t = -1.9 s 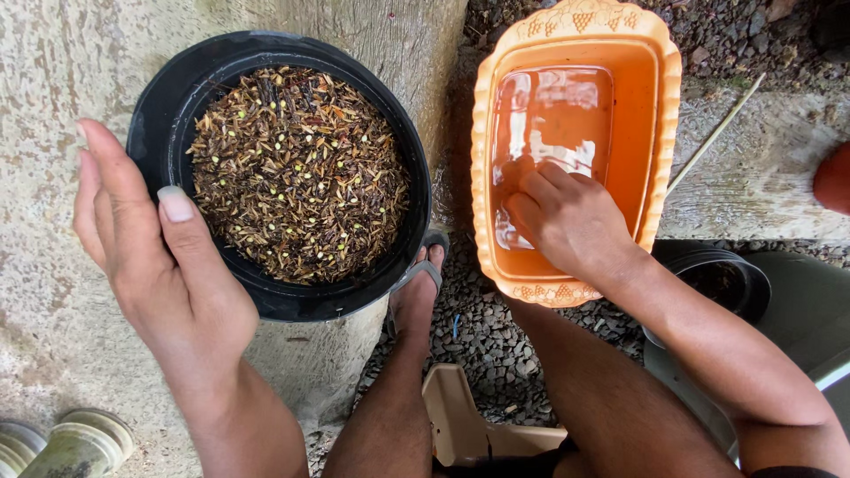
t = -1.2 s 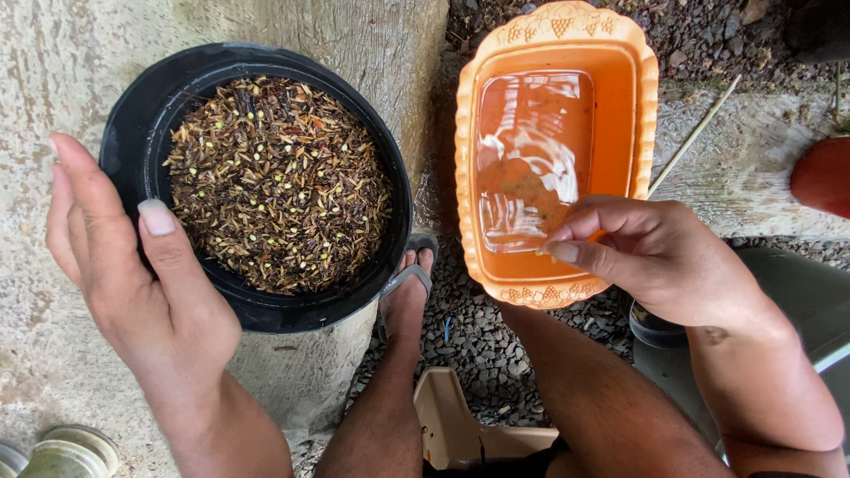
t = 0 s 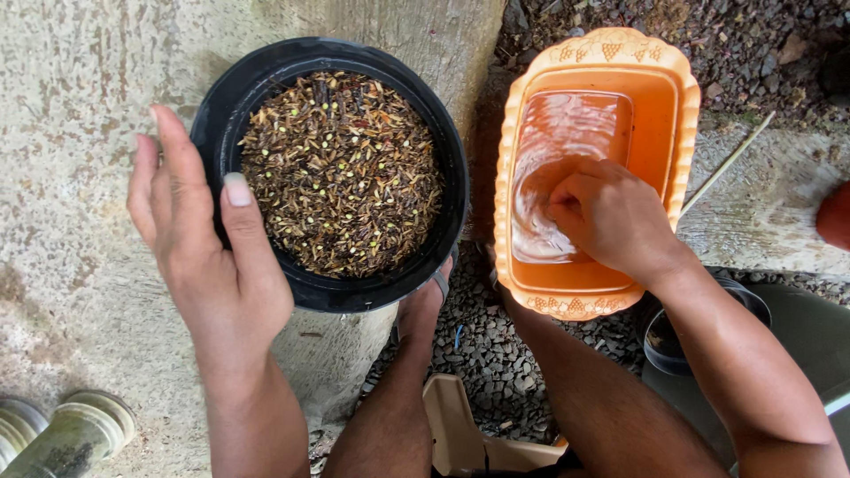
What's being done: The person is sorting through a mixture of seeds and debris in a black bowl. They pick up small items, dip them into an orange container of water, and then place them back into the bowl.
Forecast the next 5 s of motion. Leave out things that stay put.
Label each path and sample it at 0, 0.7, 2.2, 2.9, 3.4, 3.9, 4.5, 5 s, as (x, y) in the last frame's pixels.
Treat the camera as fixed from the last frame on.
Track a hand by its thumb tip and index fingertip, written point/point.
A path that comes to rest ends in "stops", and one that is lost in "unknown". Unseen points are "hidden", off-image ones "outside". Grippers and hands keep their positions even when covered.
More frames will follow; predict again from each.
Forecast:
left hand: (237, 187)/(165, 121) (254, 172)/(178, 108) (299, 134)/(205, 61) (304, 126)/(201, 44) (298, 131)/(200, 47) (295, 135)/(196, 52) (301, 138)/(198, 55) (297, 140)/(197, 60)
right hand: (548, 202)/(559, 198) (580, 189)/(592, 181) (420, 121)/(412, 99) (413, 125)/(411, 93) (424, 133)/(442, 107) (417, 132)/(458, 120) (399, 138)/(436, 123) (405, 119)/(419, 100)

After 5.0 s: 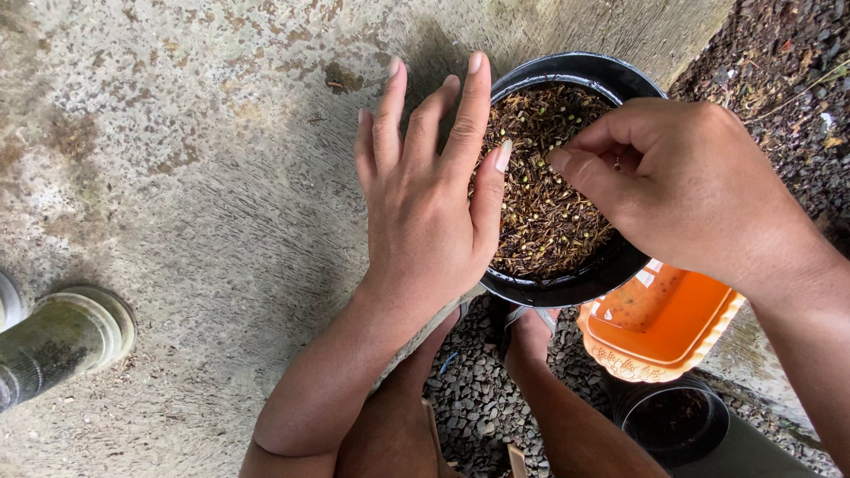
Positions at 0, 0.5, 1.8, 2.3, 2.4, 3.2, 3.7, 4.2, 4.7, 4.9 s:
left hand: (499, 156)/(478, 70) (483, 156)/(464, 73) (402, 168)/(388, 86) (396, 175)/(382, 95) (398, 177)/(384, 96) (394, 178)/(380, 97) (392, 180)/(373, 98) stops
right hand: (572, 171)/(579, 161) (641, 157)/(637, 155) (658, 262)/(657, 251) (621, 260)/(625, 259) (619, 262)/(623, 258) (643, 298)/(626, 295) (632, 315)/(624, 297) (629, 314)/(616, 303) (638, 308)/(609, 298) (632, 294)/(610, 287)

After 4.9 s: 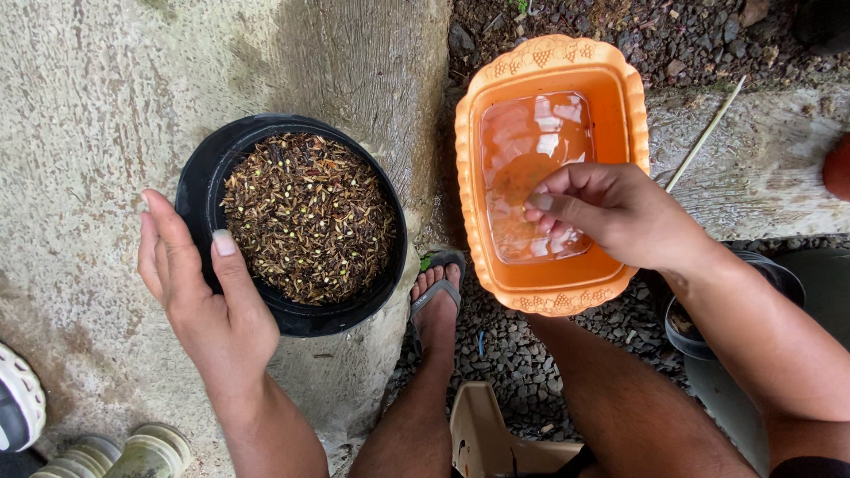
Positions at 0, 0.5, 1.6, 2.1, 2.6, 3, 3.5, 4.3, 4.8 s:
left hand: (221, 239)/(155, 198) (225, 239)/(155, 192) (227, 240)/(158, 193) (225, 239)/(159, 200) (225, 239)/(157, 194) (226, 238)/(158, 194) (229, 238)/(157, 195) (241, 227)/(164, 185) (250, 219)/(168, 175)
right hand: (539, 199)/(522, 202) (528, 185)/(511, 182) (516, 185)/(517, 172) (560, 222)/(552, 220) (556, 240)/(549, 228) (543, 205)/(537, 204) (485, 148)/(513, 142) (478, 144)/(506, 134) (481, 166)/(512, 150)

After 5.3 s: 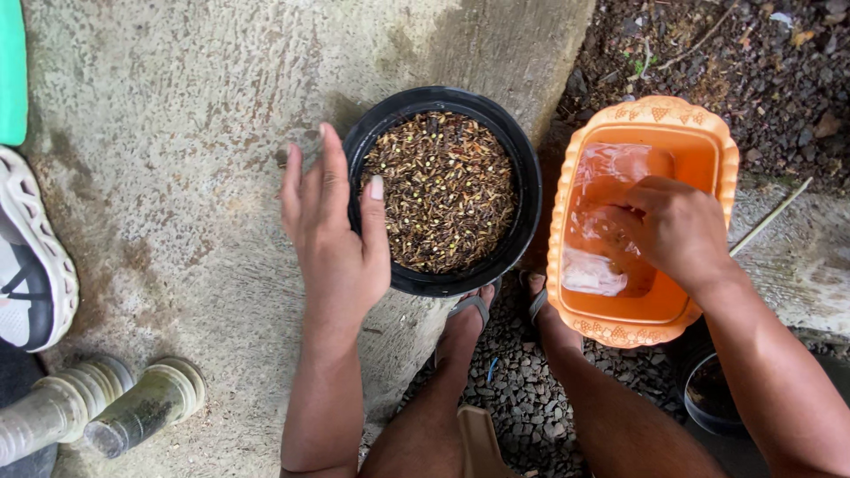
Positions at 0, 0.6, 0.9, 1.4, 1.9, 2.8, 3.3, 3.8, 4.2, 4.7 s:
left hand: (375, 186)/(326, 127) (388, 186)/(338, 130) (396, 182)/(342, 124) (404, 183)/(348, 125) (412, 180)/(354, 124) (414, 183)/(355, 132) stops
right hand: (591, 206)/(605, 194) (619, 219)/(624, 208) (660, 222)/(652, 218) (598, 152)/(597, 169) (509, 138)/(522, 131) (485, 145)/(493, 131) (490, 150)/(520, 134) (510, 139)/(512, 128) (508, 117)/(510, 129) (535, 155)/(509, 162)

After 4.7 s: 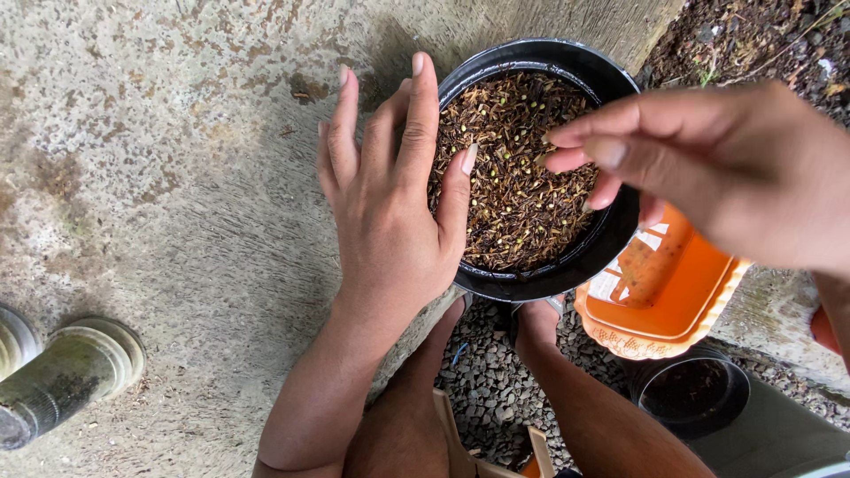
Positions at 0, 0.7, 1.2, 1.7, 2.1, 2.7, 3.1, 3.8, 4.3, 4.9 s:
left hand: (469, 155)/(423, 70) (464, 156)/(417, 76) (467, 158)/(421, 73) (462, 158)/(420, 69) (452, 158)/(414, 71) (433, 150)/(397, 66) (396, 158)/(360, 77) (375, 169)/(344, 85) (382, 174)/(353, 92) (385, 176)/(352, 93)
right hand: (619, 148)/(577, 149) (582, 213)/(606, 133) (593, 198)/(585, 117) (625, 149)/(592, 123) (614, 155)/(573, 140) (721, 192)/(739, 184) (598, 239)/(607, 225) (600, 254)/(617, 237) (595, 246)/(614, 238) (632, 293)/(634, 276)

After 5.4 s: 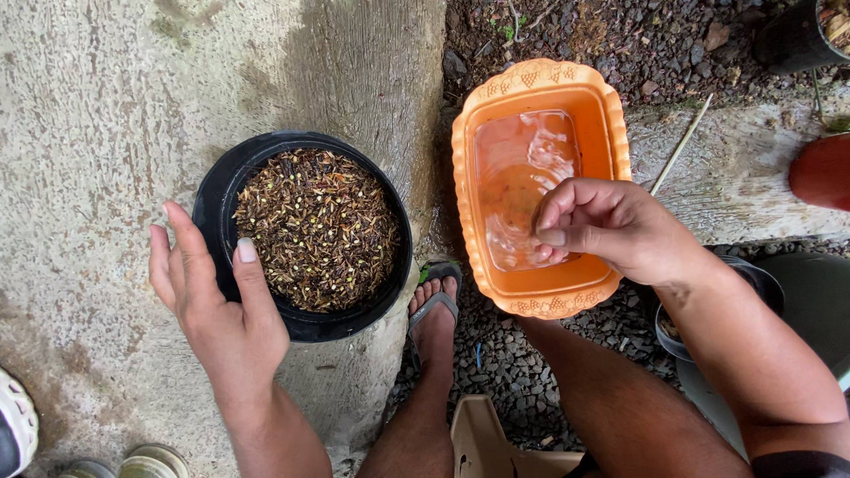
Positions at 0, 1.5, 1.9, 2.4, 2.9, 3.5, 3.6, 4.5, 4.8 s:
black plastic pot of husk mix and seeds: (303, 236) (303, 236) (303, 236) (303, 236) (303, 236) (303, 236) (303, 236) (307, 213) (316, 257)
left hand: (245, 248)/(172, 203) (251, 242)/(176, 200) (266, 228)/(186, 185) (269, 224)/(195, 183) (271, 223)/(194, 180) (272, 220)/(193, 178) (272, 222)/(195, 181) (261, 237)/(203, 181) (268, 267)/(220, 214)
right hand: (555, 235)/(548, 232) (501, 175)/(497, 164) (488, 185)/(496, 166) (524, 169)/(522, 156) (551, 193)/(548, 182) (557, 194)/(556, 184) (557, 192)/(555, 180) (506, 192)/(497, 178) (500, 203)/(487, 191)

